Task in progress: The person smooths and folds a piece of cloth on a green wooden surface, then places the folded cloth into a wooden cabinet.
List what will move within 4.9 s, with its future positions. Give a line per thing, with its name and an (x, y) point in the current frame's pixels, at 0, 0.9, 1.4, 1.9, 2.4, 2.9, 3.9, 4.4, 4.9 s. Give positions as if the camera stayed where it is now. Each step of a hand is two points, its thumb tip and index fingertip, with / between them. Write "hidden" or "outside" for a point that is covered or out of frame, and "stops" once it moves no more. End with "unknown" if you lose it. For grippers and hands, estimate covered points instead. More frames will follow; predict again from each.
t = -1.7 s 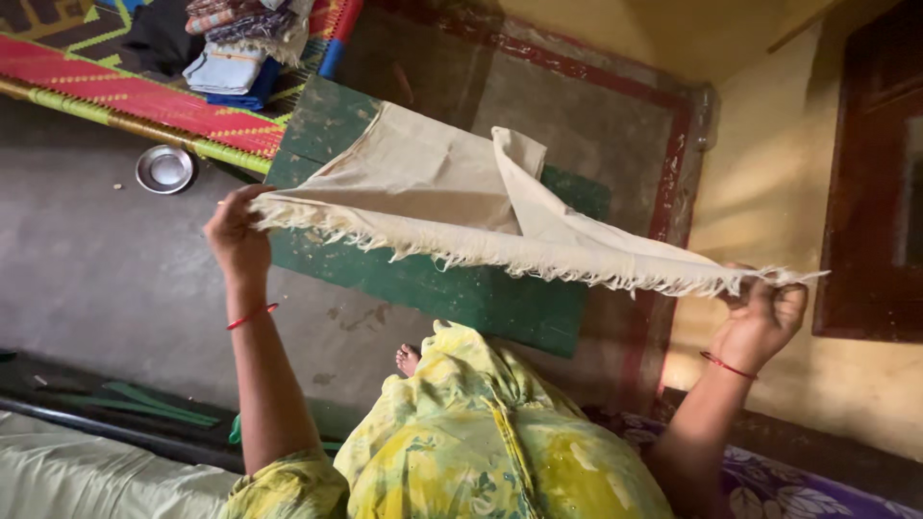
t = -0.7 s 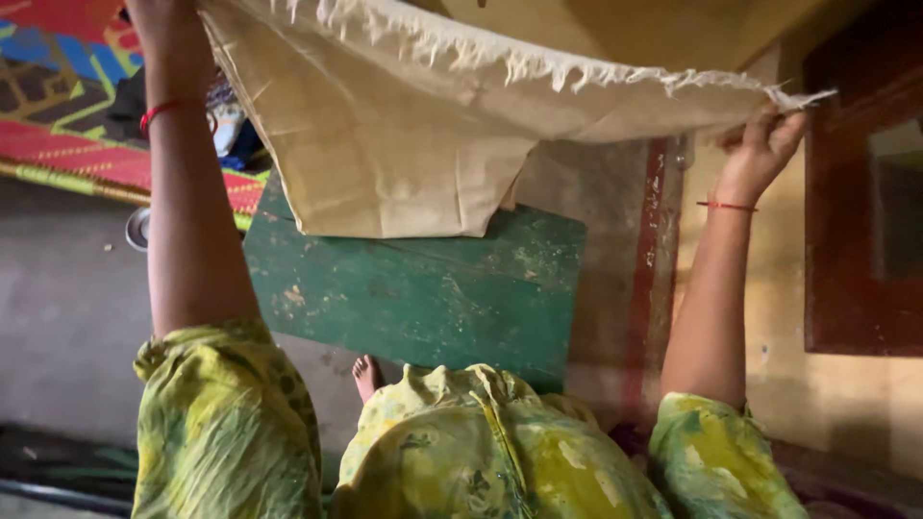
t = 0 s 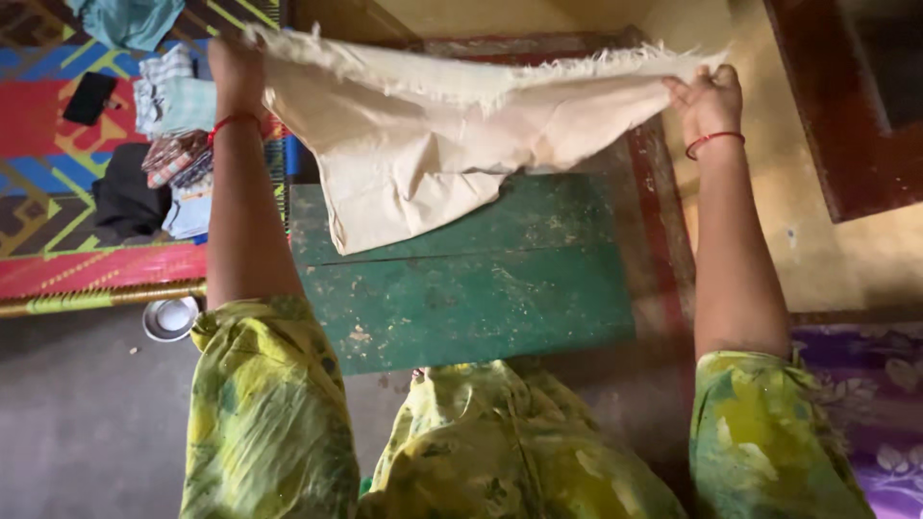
cream fringed cloth: (440, 127) (444, 265) (461, 266) (433, 241) (449, 231) (445, 236) (511, 247) (517, 152) (492, 41)
left hand: (252, 24)/(241, 8) (349, 377)/(353, 363) (416, 370)/(422, 352) (511, 295)/(511, 278) (477, 271)/(476, 268) (488, 275)/(482, 263) (268, 288)/(272, 275) (234, 115)/(245, 110) (127, 36)/(140, 27)
right hand: (702, 60)/(714, 63) (672, 235)/(675, 229) (706, 220)/(713, 212) (520, 288)/(505, 259) (498, 267)/(495, 261) (499, 254)/(504, 254) (866, 243)/(872, 247) (743, 26)/(748, 22) outside

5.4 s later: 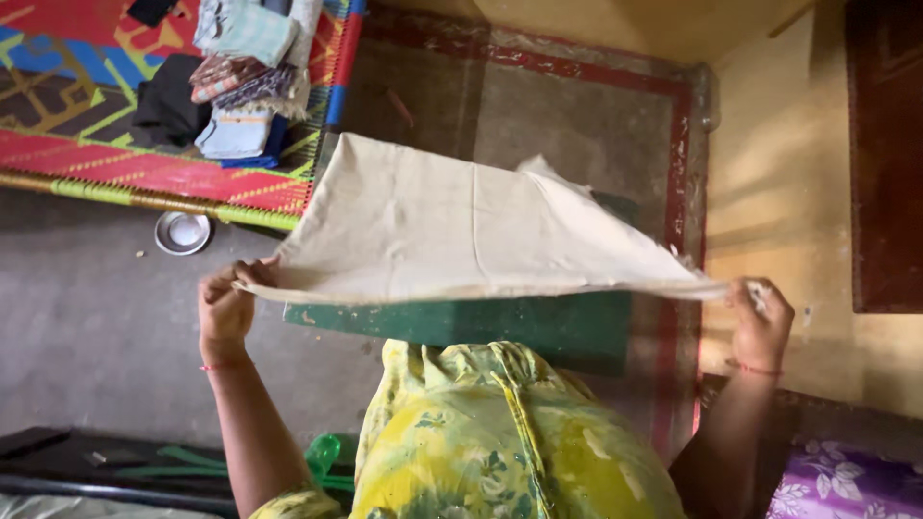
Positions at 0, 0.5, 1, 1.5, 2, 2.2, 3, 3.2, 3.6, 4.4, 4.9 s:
cream fringed cloth: (473, 235) (470, 263) (466, 247) (462, 288) (458, 281) (461, 277) (470, 254) stops
left hand: (247, 283)/(259, 292) (203, 345)/(214, 339) (257, 300)/(255, 293) (219, 382)/(227, 359) (261, 280)/(257, 267) (277, 247)/(274, 238) (298, 189)/(296, 184) (319, 178)/(308, 165) (386, 220)/(370, 202) (376, 243)/(348, 221) (366, 242)/(348, 223)
right hand: (735, 285)/(734, 286) (760, 349)/(759, 347) (726, 322)/(726, 322) (744, 376)/(741, 377) (693, 295)/(701, 288) (671, 262)/(681, 259) (639, 196)/(642, 194) (608, 191)/(619, 182) (513, 250)/(516, 224) (493, 237)/(518, 216) (488, 235)/(514, 215)

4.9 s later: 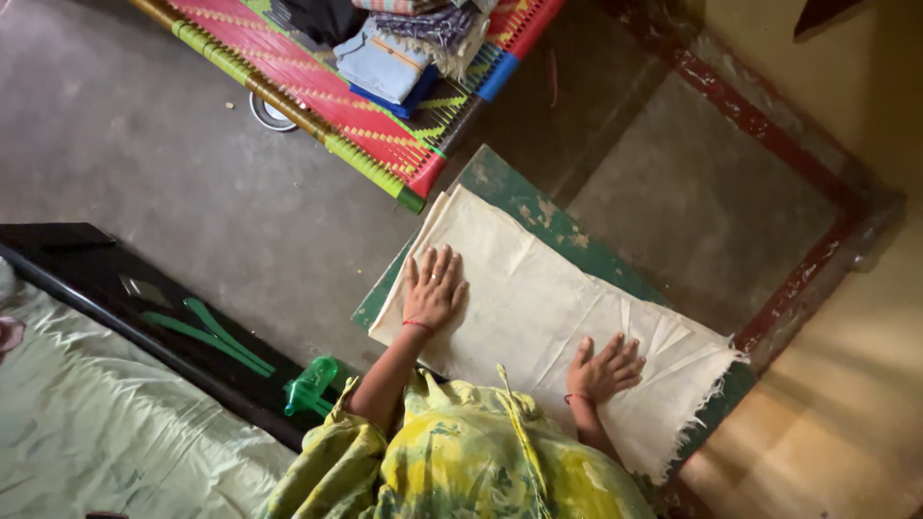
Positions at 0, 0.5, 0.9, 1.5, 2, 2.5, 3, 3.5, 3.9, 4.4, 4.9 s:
left hand: (464, 285)/(454, 254) (463, 287)/(454, 255) (463, 286)/(454, 254) (464, 287)/(455, 255) (456, 298)/(444, 259) (412, 326)/(386, 293) (396, 314)/(383, 303) (385, 318)/(374, 302) (384, 323)/(371, 310) (386, 320)/(372, 309) (394, 304)/(386, 300)
right hand: (585, 337)/(622, 331) (585, 334)/(622, 330) (586, 334)/(622, 330) (585, 336)/(624, 331) (579, 369)/(622, 363) (574, 410)/(616, 410) (582, 411)/(616, 405) (626, 428)/(659, 431) (644, 432)/(667, 435) (643, 436)/(658, 438) (643, 453)/(664, 459)

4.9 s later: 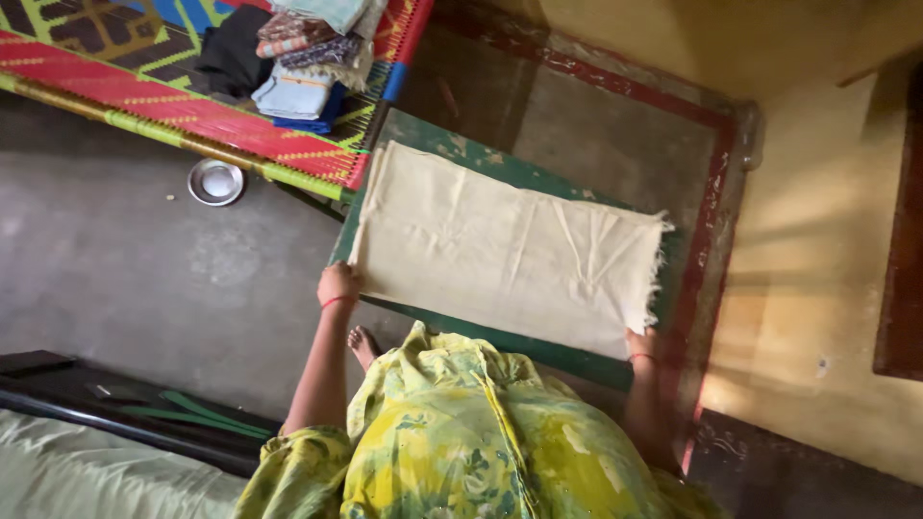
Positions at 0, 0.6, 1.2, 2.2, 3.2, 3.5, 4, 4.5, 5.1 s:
left hand: (358, 269)/(351, 270) (363, 272)/(358, 269) (364, 278)/(364, 267) (395, 212)/(401, 208) (378, 185)/(381, 185) (390, 204)/(391, 207) (413, 209)/(404, 195) (431, 177)/(434, 178) (406, 180)/(408, 176)
right hand: (620, 316)/(641, 318) (482, 269)/(483, 266) (362, 245)/(384, 240) (370, 249)/(374, 255) (358, 274)/(376, 265) (367, 260)/(381, 257) (370, 253)/(381, 259) (363, 265)/(373, 273) (343, 289)/(351, 287)

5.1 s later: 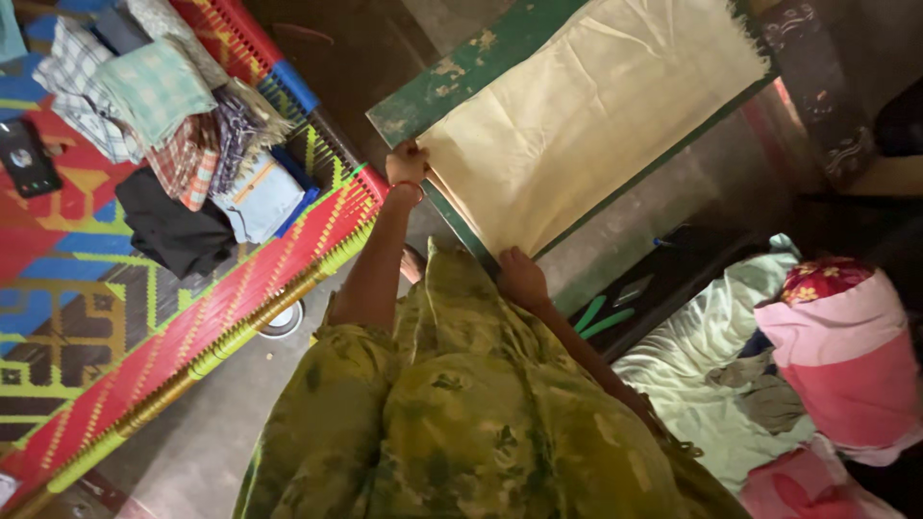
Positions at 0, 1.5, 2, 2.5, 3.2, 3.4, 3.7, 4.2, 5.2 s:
left hand: (429, 147)/(424, 142) (492, 228)/(473, 235) (491, 233)/(469, 246) (480, 264)/(475, 266) (487, 249)/(477, 261) (484, 254)/(467, 263) (542, 149)/(529, 134) (549, 97)/(526, 70) (583, 163)/(535, 170)
right hand: (502, 270)/(504, 262) (730, 120)/(730, 112) (710, 46)/(729, 22) (724, 52)/(734, 54) (729, 53)/(738, 51) (734, 32)/(741, 16) (632, 126)/(616, 121) (653, 171)/(631, 174) (599, 123)/(579, 117)

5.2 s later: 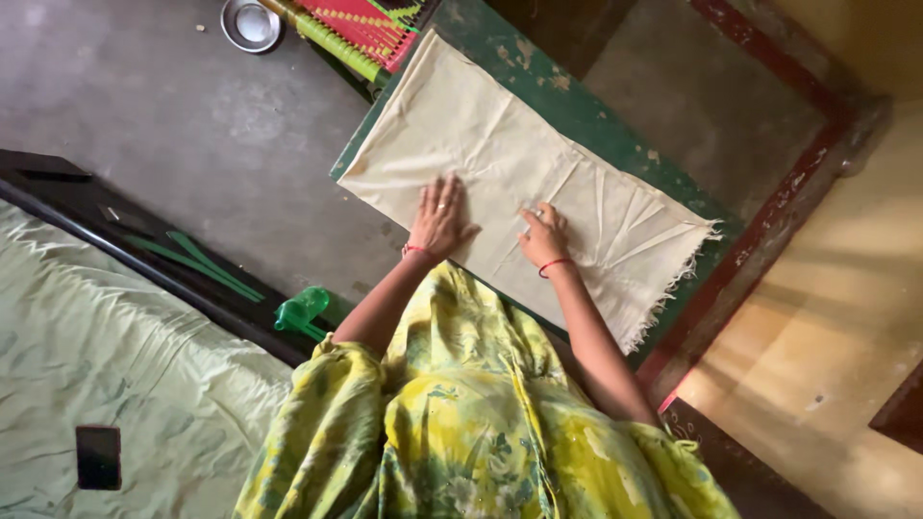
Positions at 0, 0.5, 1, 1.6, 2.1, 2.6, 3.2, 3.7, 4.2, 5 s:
cream fringed cloth: (519, 190) (519, 190) (519, 190) (519, 190) (519, 190) (519, 190) (535, 202) (534, 192) (526, 203) (528, 208)
left hand: (477, 226)/(455, 180) (432, 202)/(383, 165) (413, 200)/(382, 142) (425, 149)/(407, 108) (430, 97)/(410, 58) (434, 61)/(422, 48) (448, 64)/(436, 57) (427, 140)/(449, 133) (404, 121)/(420, 111) (418, 49)/(416, 51)
right hand: (521, 237)/(521, 214) (520, 236)/(524, 207) (530, 227)/(554, 197) (681, 230)/(712, 214) (541, 229)/(558, 223) (527, 229)/(549, 222) (528, 231)/(549, 224) (547, 162)/(546, 128) (638, 219)/(641, 218) (678, 227)/(687, 227)

